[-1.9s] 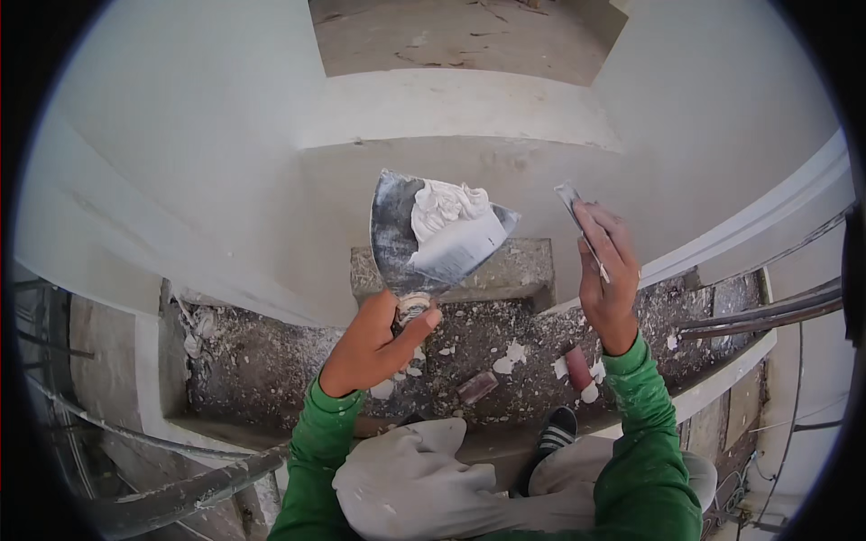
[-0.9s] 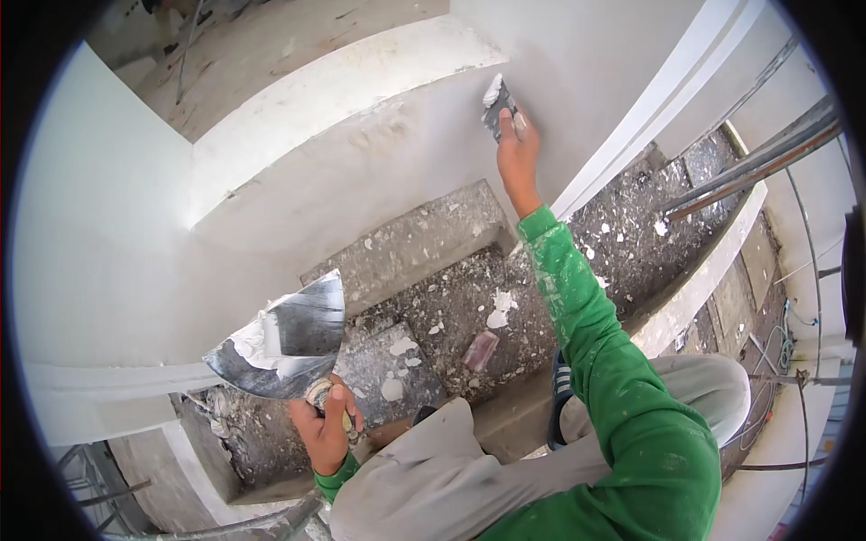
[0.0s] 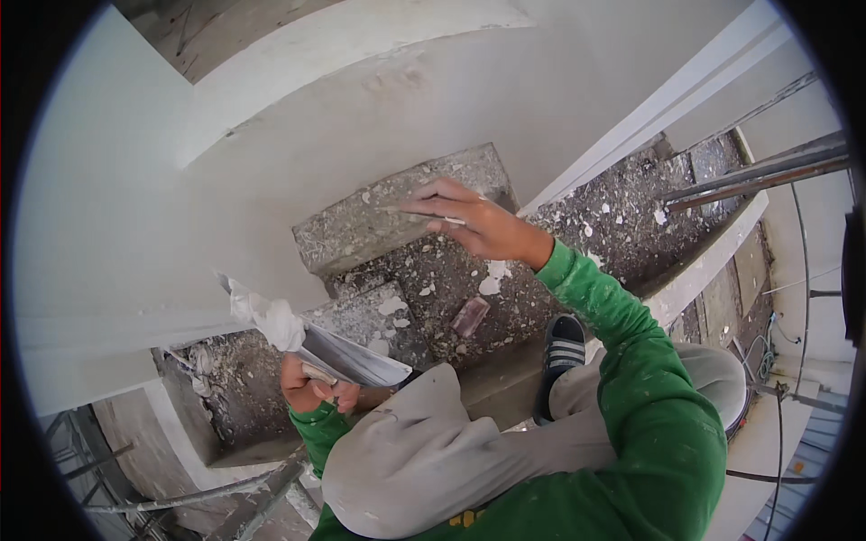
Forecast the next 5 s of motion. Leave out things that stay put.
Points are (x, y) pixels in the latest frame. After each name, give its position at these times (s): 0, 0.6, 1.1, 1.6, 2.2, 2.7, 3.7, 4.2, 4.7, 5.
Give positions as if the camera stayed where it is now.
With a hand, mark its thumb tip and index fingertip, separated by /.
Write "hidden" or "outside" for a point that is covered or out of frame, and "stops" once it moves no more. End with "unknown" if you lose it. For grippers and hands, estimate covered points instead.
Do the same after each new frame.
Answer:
wide putty knife with handle: (314, 346) (314, 370) (311, 366) (346, 337) (373, 268) (466, 265) (358, 287) (341, 320) (340, 352) (341, 348)
small rectangular metal scraper: (426, 214) (441, 172) (439, 155) (464, 29) (415, 211) (403, 171) (487, 183) (461, 190) (445, 167) (445, 124)
left hand: (314, 391)/(326, 338) (330, 413)/(318, 368) (325, 412)/(319, 373) (350, 391)/(359, 360) (340, 341)/(372, 300) (431, 329)/(443, 320) (361, 336)/(381, 319) (336, 365)/(343, 348) (350, 394)/(355, 373) (345, 390)/(356, 373)
right hand: (434, 234)/(407, 209) (442, 175)/(444, 171) (449, 140)/(447, 137) (444, 14)/(455, 12) (427, 234)/(399, 194) (410, 175)/(412, 194) (511, 224)/(479, 178) (461, 188)/(461, 181) (445, 165)/(446, 161) (450, 111)/(448, 111)

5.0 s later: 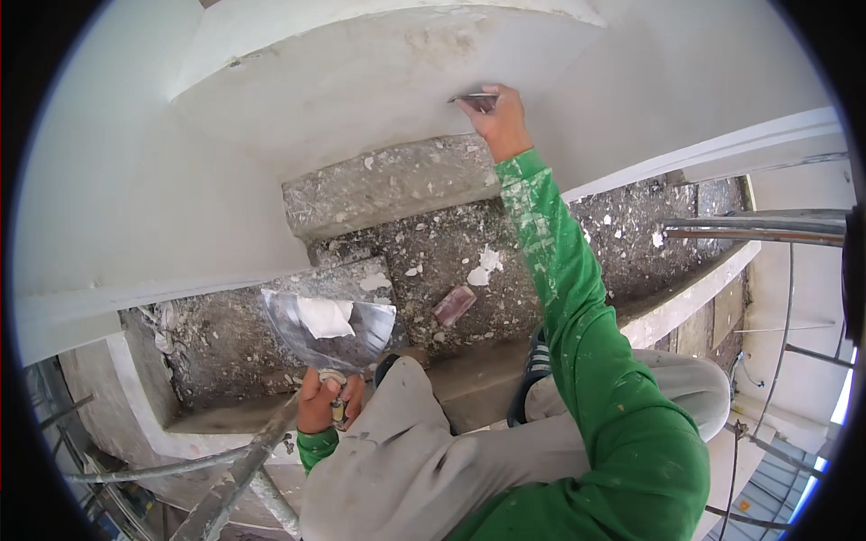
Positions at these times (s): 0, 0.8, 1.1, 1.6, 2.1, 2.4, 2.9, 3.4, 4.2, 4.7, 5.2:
wide putty knife with handle: (329, 331) (358, 305) (328, 304) (312, 332) (311, 326) (324, 304) (328, 248) (364, 233) (366, 263) (309, 178) (129, 195)
small rectangular metal scraper: (475, 100) (365, 279) (479, 166) (488, 139) (501, 94) (561, 20) (423, 232) (463, 242) (591, 359) (560, 101) (472, 186)
left hand: (329, 380)/(341, 360) (324, 339)/(353, 303) (313, 355)/(327, 314) (315, 383)/(319, 353) (314, 383)/(321, 355) (320, 367)/(335, 351) (274, 325)/(320, 282) (325, 286)/(334, 211) (327, 344)/(381, 302) (366, 291)/(357, 284) (184, 309)/(206, 292)
right hand: (484, 88)/(480, 88) (415, 310)/(359, 279) (481, 168)/(479, 158) (481, 132)/(495, 131) (522, 79)/(520, 77) (593, 3)/(584, 2) (454, 263)/(364, 183) (473, 179)/(430, 182) (549, 451)/(606, 468) (557, 180)/(531, 128) (482, 229)/(468, 172)

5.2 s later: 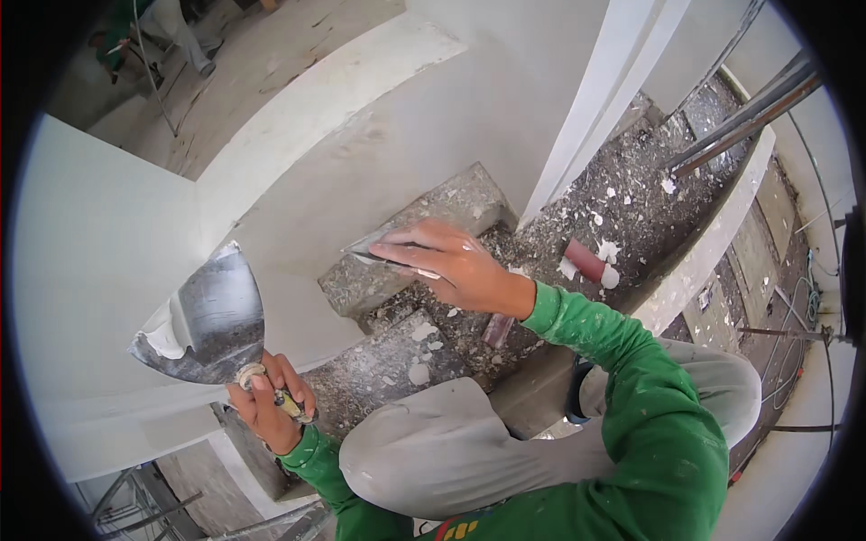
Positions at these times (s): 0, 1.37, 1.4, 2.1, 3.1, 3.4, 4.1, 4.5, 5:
wide putty knife with handle: (210, 329) (297, 353) (298, 355) (317, 389) (337, 366) (344, 365) (335, 369) (344, 322) (256, 340)
small rectangular metal scraper: (386, 258) (470, 74) (469, 75) (459, 75) (477, 78) (468, 70) (304, 247) (381, 268) (386, 255)
left hand: (252, 373)/(264, 365) (328, 389)/(328, 388) (331, 391)/(330, 390) (346, 419)/(345, 415) (362, 400)/(362, 398) (369, 397)/(371, 395) (353, 407)/(365, 403) (346, 369)/(356, 353) (303, 362)/(305, 365)
right hand: (407, 280)/(376, 253) (473, 88)/(475, 72) (476, 83)/(480, 66) (446, 93)/(473, 58) (473, 90)/(477, 71) (459, 85)/(474, 58) (310, 260)/(290, 233) (427, 261)/(370, 269) (409, 267)/(375, 272)

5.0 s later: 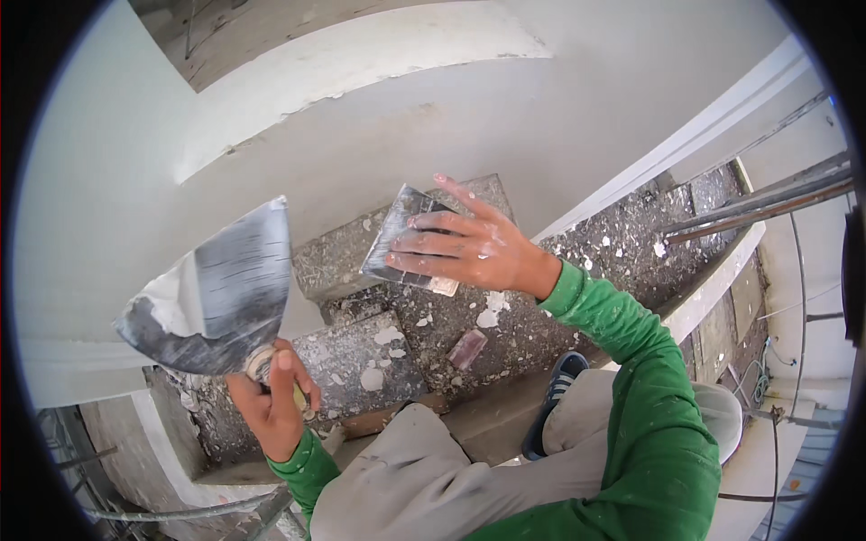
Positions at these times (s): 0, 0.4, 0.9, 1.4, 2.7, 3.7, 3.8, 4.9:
wide putty knife with handle: (221, 304) (264, 324) (275, 350) (270, 355) (306, 368) (342, 395) (313, 361) (341, 365)
small rectangular metal scraper: (413, 241) (544, 88) (513, 82) (276, 180) (536, 74) (336, 357) (383, 276) (537, 96)
left hand: (278, 349)/(277, 352) (305, 372)/(303, 379) (315, 393)/(313, 391) (307, 401)/(304, 392) (311, 419)/(314, 377) (320, 395)/(326, 382) (315, 402)/(318, 368) (337, 413)/(350, 369)
right hand: (434, 262)/(396, 257) (546, 100)/(550, 89) (486, 97)/(532, 74) (282, 209)/(279, 159) (515, 91)/(553, 71) (378, 344)/(325, 337) (414, 282)/(381, 262) (525, 102)/(547, 87)

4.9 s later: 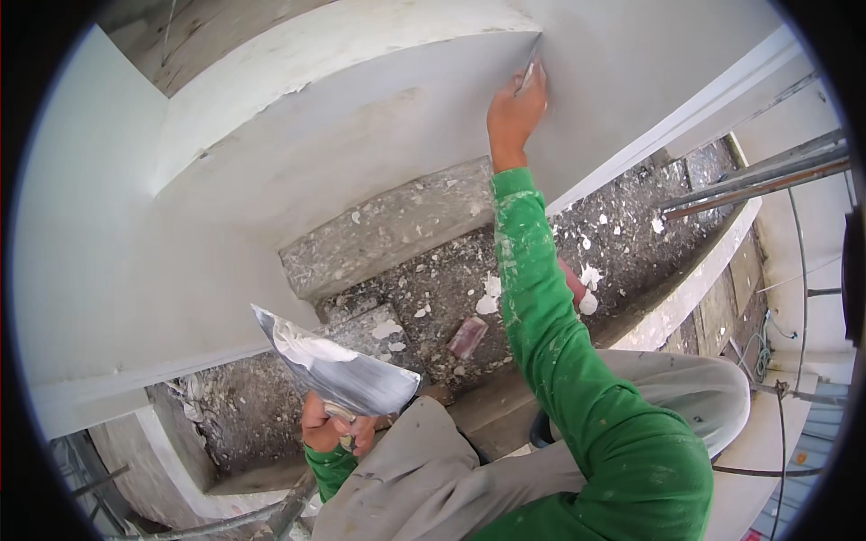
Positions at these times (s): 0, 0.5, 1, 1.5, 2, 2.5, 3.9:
wide putty knife with handle: (338, 372) (333, 391) (331, 387) (349, 373) (326, 395) (359, 335) (280, 351)
small rectangular metal scraper: (528, 70) (311, 107) (504, 87) (523, 57) (261, 141) (377, 328) (520, 82)
left hand: (338, 423)/(348, 375) (336, 443)/(343, 397) (339, 437)/(342, 388) (355, 423)/(361, 376) (336, 447)/(343, 397) (333, 387)/(350, 349) (330, 396)/(322, 390)
right hand: (516, 77)/(538, 61) (295, 144)/(319, 94) (501, 101)/(510, 84) (505, 72)/(541, 49) (256, 175)/(274, 126) (386, 319)/(324, 302) (507, 92)/(529, 73)

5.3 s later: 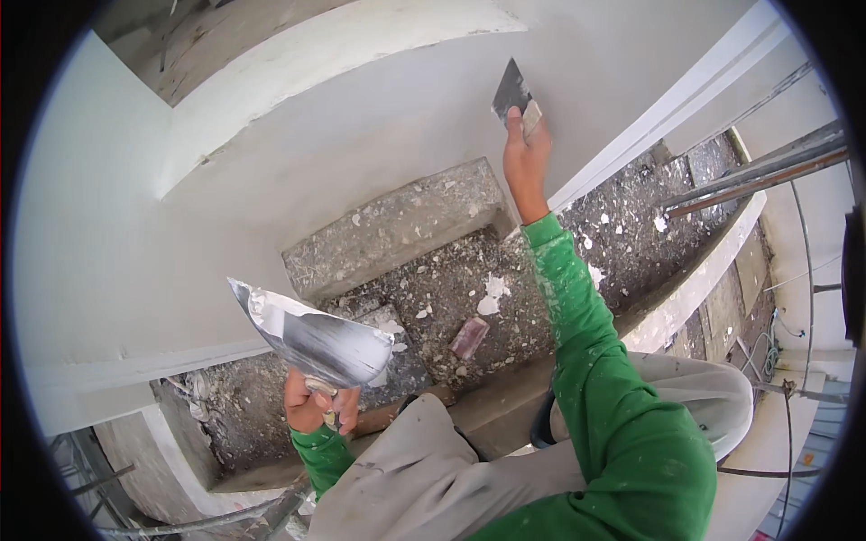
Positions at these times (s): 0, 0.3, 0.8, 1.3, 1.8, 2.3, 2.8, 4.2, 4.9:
wide putty knife with handle: (315, 341) (331, 345) (308, 376) (296, 394) (336, 358) (341, 346) (325, 380) (318, 375) (314, 406)
small rectangular metal scraper: (514, 95) (530, 66) (473, 56) (290, 203) (530, 93) (523, 87) (432, 97) (523, 91) (400, 89)
left hand: (316, 397)/(318, 346) (333, 397)/(339, 356) (316, 426)/(315, 381) (309, 442)/(305, 400) (340, 408)/(340, 366) (346, 404)/(360, 379) (334, 430)/(338, 384) (331, 424)/(333, 379) (325, 454)/(334, 409)
right hand: (512, 111)/(514, 97) (528, 82)/(536, 67) (446, 84)/(486, 52) (313, 227)/(289, 190) (520, 107)/(529, 94) (513, 102)/(527, 87) (413, 127)/(452, 88) (523, 102)/(532, 92) (385, 122)/(416, 79)

